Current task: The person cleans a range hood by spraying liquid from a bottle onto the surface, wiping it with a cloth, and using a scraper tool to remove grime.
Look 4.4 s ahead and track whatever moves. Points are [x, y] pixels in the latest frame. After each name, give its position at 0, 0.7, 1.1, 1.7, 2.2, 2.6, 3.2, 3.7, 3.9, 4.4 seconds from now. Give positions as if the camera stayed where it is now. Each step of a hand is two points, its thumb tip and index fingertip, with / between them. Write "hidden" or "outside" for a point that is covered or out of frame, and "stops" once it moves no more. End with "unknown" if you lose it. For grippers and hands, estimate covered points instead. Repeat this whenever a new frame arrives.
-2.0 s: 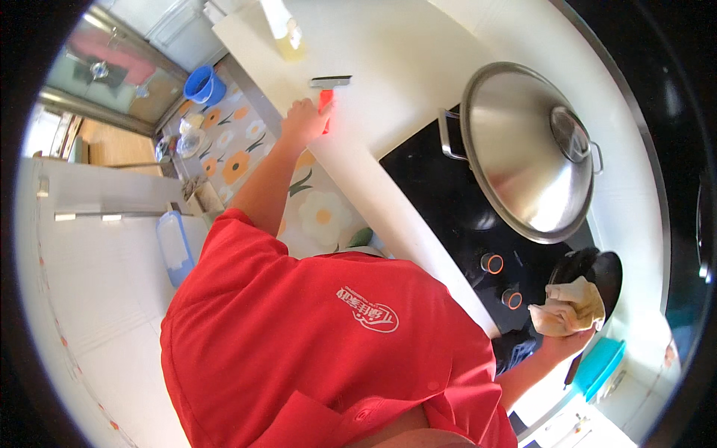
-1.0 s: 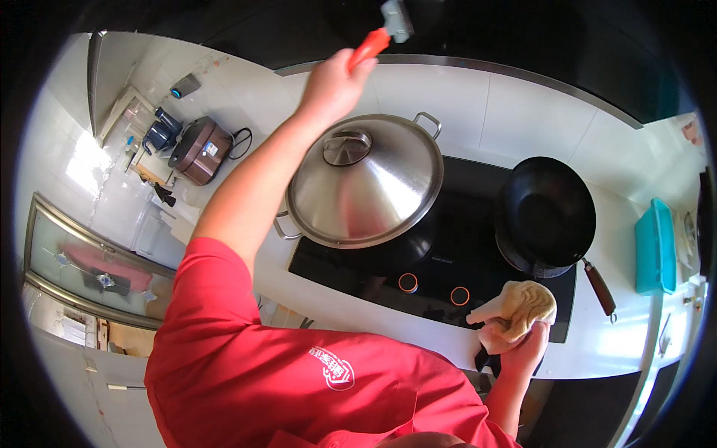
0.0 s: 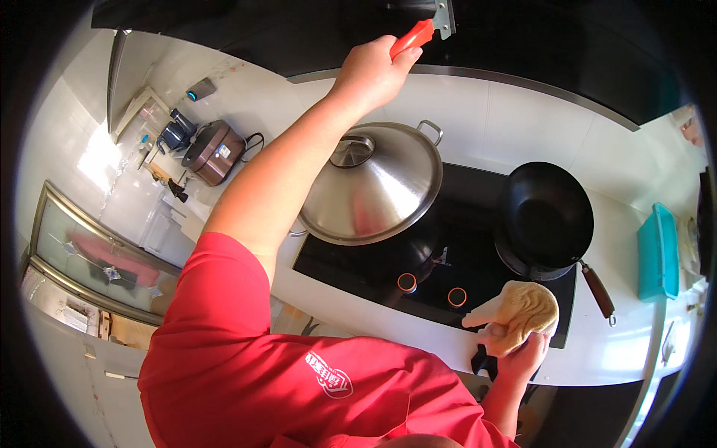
red-handled scraper: [423, 31] [494, 48] [428, 48] [540, 84] [459, 45] [446, 43] [459, 33] [466, 32] [496, 38] [555, 60]
beige cleaning cloth: [520, 314] [525, 324] [537, 334] [542, 337] [540, 326] [540, 325] [540, 315] [539, 320] [541, 323] [552, 340]
left hand: [419, 54]/[398, 64] [490, 68]/[467, 69] [432, 69]/[416, 74] [539, 121]/[535, 110] [450, 51]/[461, 69] [432, 48]/[446, 65] [444, 36]/[456, 60] [447, 34]/[458, 57] [484, 38]/[489, 61] [550, 64]/[548, 81]
right hand: [538, 329]/[534, 305] [538, 338]/[543, 316] [545, 348]/[550, 327] [548, 353]/[551, 333] [548, 337]/[549, 320] [552, 338]/[554, 320] [549, 330]/[553, 310] [551, 334]/[552, 315] [548, 337]/[553, 317] [556, 353]/[557, 337]

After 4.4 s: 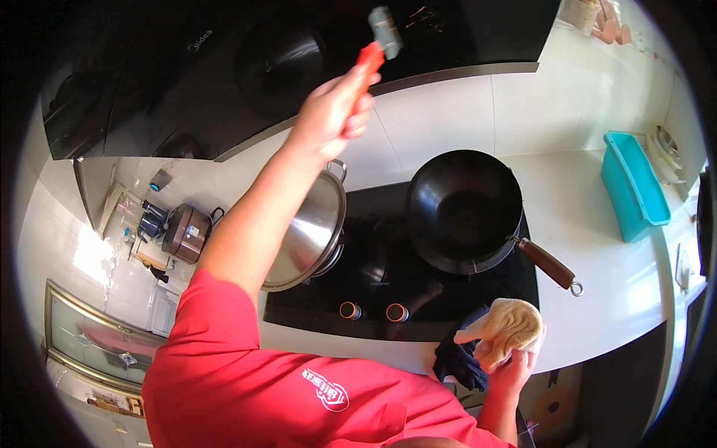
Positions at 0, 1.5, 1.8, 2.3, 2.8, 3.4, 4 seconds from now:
red-handled scraper: [371, 57] [499, 23] [516, 38] [503, 48] [471, 62] [349, 87] [369, 75]
beige cleaning cloth: [509, 329] [545, 334] [545, 332] [544, 327] [547, 333] [540, 336] [534, 333]
left hand: [360, 66]/[380, 80] [496, 26]/[499, 49] [516, 44]/[516, 63] [498, 55]/[500, 72] [466, 67]/[469, 81] [337, 95]/[350, 106] [359, 84]/[373, 95]
right hand: [515, 343]/[518, 324] [553, 345]/[560, 328] [549, 343]/[559, 325] [550, 339]/[560, 321] [554, 343]/[563, 327] [543, 348]/[549, 334] [538, 343]/[547, 329]

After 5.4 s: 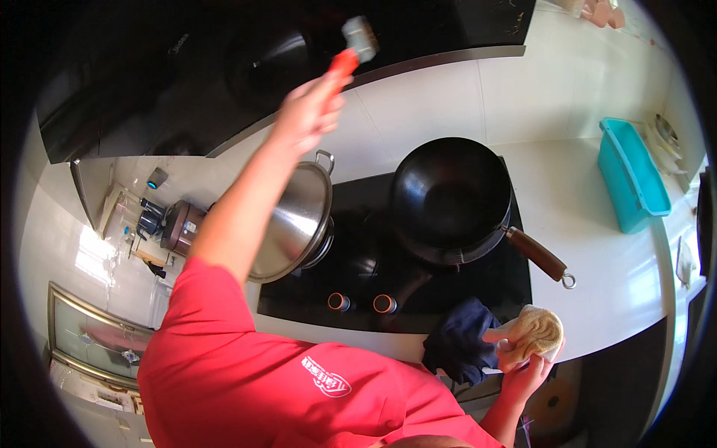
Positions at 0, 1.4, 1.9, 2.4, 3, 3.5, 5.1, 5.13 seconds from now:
red-handled scraper: [344, 64] [459, 46] [379, 69] [380, 263] [420, 133] [459, 55] [322, 95] [303, 103]
beige cleaning cloth: [530, 337] [535, 346] [527, 336] [340, 313] [273, 297] [259, 330] [289, 318] [290, 316]
left hand: [334, 72]/[351, 82] [461, 52]/[463, 65] [378, 78]/[386, 93] [355, 286]/[370, 267] [262, 301]/[270, 286] [242, 322]/[250, 312] [279, 310]/[289, 304] [279, 309]/[290, 303]
right hand: [540, 349]/[544, 333] [542, 359]/[547, 342] [528, 351]/[544, 329] [361, 279]/[366, 262] [418, 147]/[433, 149] [459, 71]/[471, 57] [320, 110]/[337, 93] [304, 116]/[321, 100]

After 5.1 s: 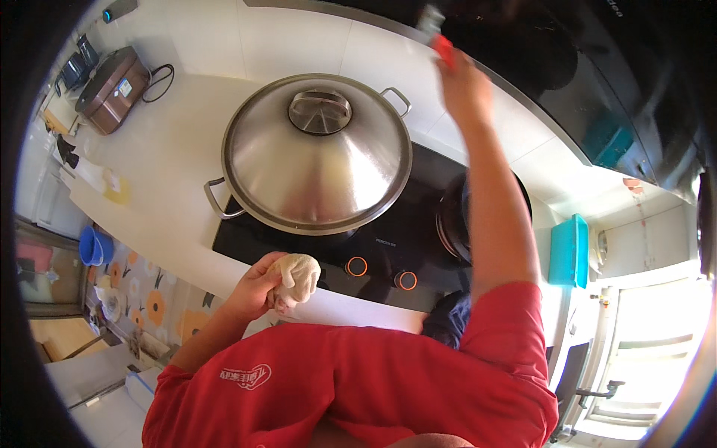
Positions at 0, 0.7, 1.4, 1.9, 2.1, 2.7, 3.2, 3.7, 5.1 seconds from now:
red-handled scraper: [441, 46] [590, 161] [555, 129] [566, 138] [555, 126] [575, 133] [609, 159] [541, 142] [177, 234]
beige cleaning cloth: [294, 279] [286, 285] [333, 286] [320, 291] [303, 289] [260, 299] [285, 302] [283, 302] [116, 307]
left hand: [279, 267]/[291, 259] [263, 268]/[277, 258] [316, 273]/[326, 262] [301, 273]/[312, 261] [290, 274]/[300, 263] [239, 286]/[249, 273] [260, 281]/[271, 267] [268, 284]/[279, 264] [104, 308]/[117, 301]
right hand: [440, 61]/[456, 59] [581, 168]/[588, 163] [550, 140]/[558, 134] [557, 143]/[565, 136] [547, 135]/[556, 127] [565, 140]/[569, 136] [601, 163]/[602, 157] [534, 148]/[513, 145] [186, 234]/[187, 197]

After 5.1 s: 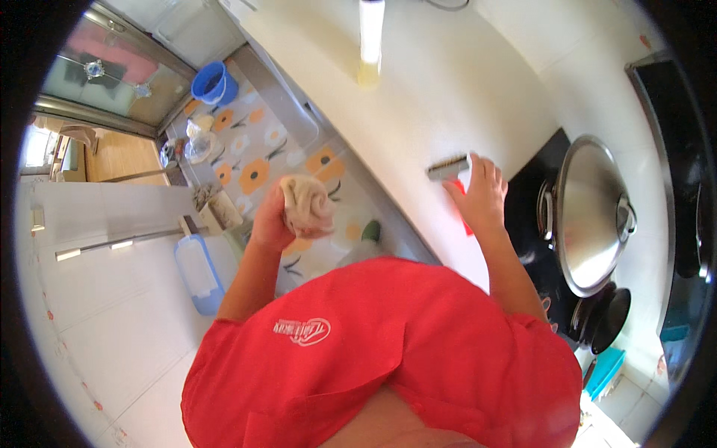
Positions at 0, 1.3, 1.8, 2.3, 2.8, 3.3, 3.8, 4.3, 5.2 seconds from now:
beige cleaning cloth: [306, 206] [502, 311] [510, 327] [507, 324] [502, 323] [476, 308] [467, 303] [476, 291] [416, 286]
spray bottle of yellow liquid: [371, 40] [623, 358] [622, 374] [617, 354] [616, 341] [624, 332] [626, 308] [610, 344] [631, 285]
left hand: [285, 198]/[307, 196] [510, 285]/[519, 286] [527, 309]/[533, 301] [522, 306]/[528, 297] [510, 304]/[521, 295] [472, 284]/[492, 281] [455, 274]/[481, 274] [473, 256]/[494, 263] [388, 255]/[422, 251]
right hand: [447, 184]/[474, 155] [653, 361]/[659, 355] [645, 391]/[649, 388] [642, 374]/[644, 373] [650, 347]/[655, 343] [661, 318]/[668, 312] [664, 274]/[668, 265] [649, 341]/[655, 337] [684, 237]/[689, 232]

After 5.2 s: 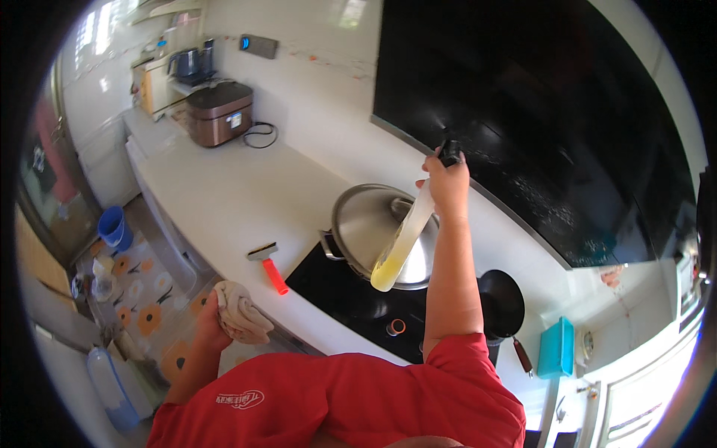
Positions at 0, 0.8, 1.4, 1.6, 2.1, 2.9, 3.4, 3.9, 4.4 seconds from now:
beige cleaning cloth: [241, 312] [177, 262] [312, 231] [406, 259] [536, 248] [388, 124] [515, 184] [599, 252] [542, 231]
spray bottle of yellow liquid: [412, 226] [217, 186] [210, 181] stops
left hand: [212, 286]/[234, 282] [162, 262]/[175, 249] [331, 207]/[316, 214] [418, 243]/[398, 237] [397, 245]/[395, 247] [287, 271]/[293, 271] [291, 267]/[300, 267] [359, 245]/[356, 251] [345, 254]/[348, 256]
right hand: [430, 157]/[436, 151] [205, 158]/[224, 139] [350, 236]/[353, 224] [422, 260]/[420, 248] [550, 221]/[561, 219] [384, 92]/[377, 72] [494, 185]/[495, 167] [597, 240]/[614, 251] [543, 236]/[549, 242]

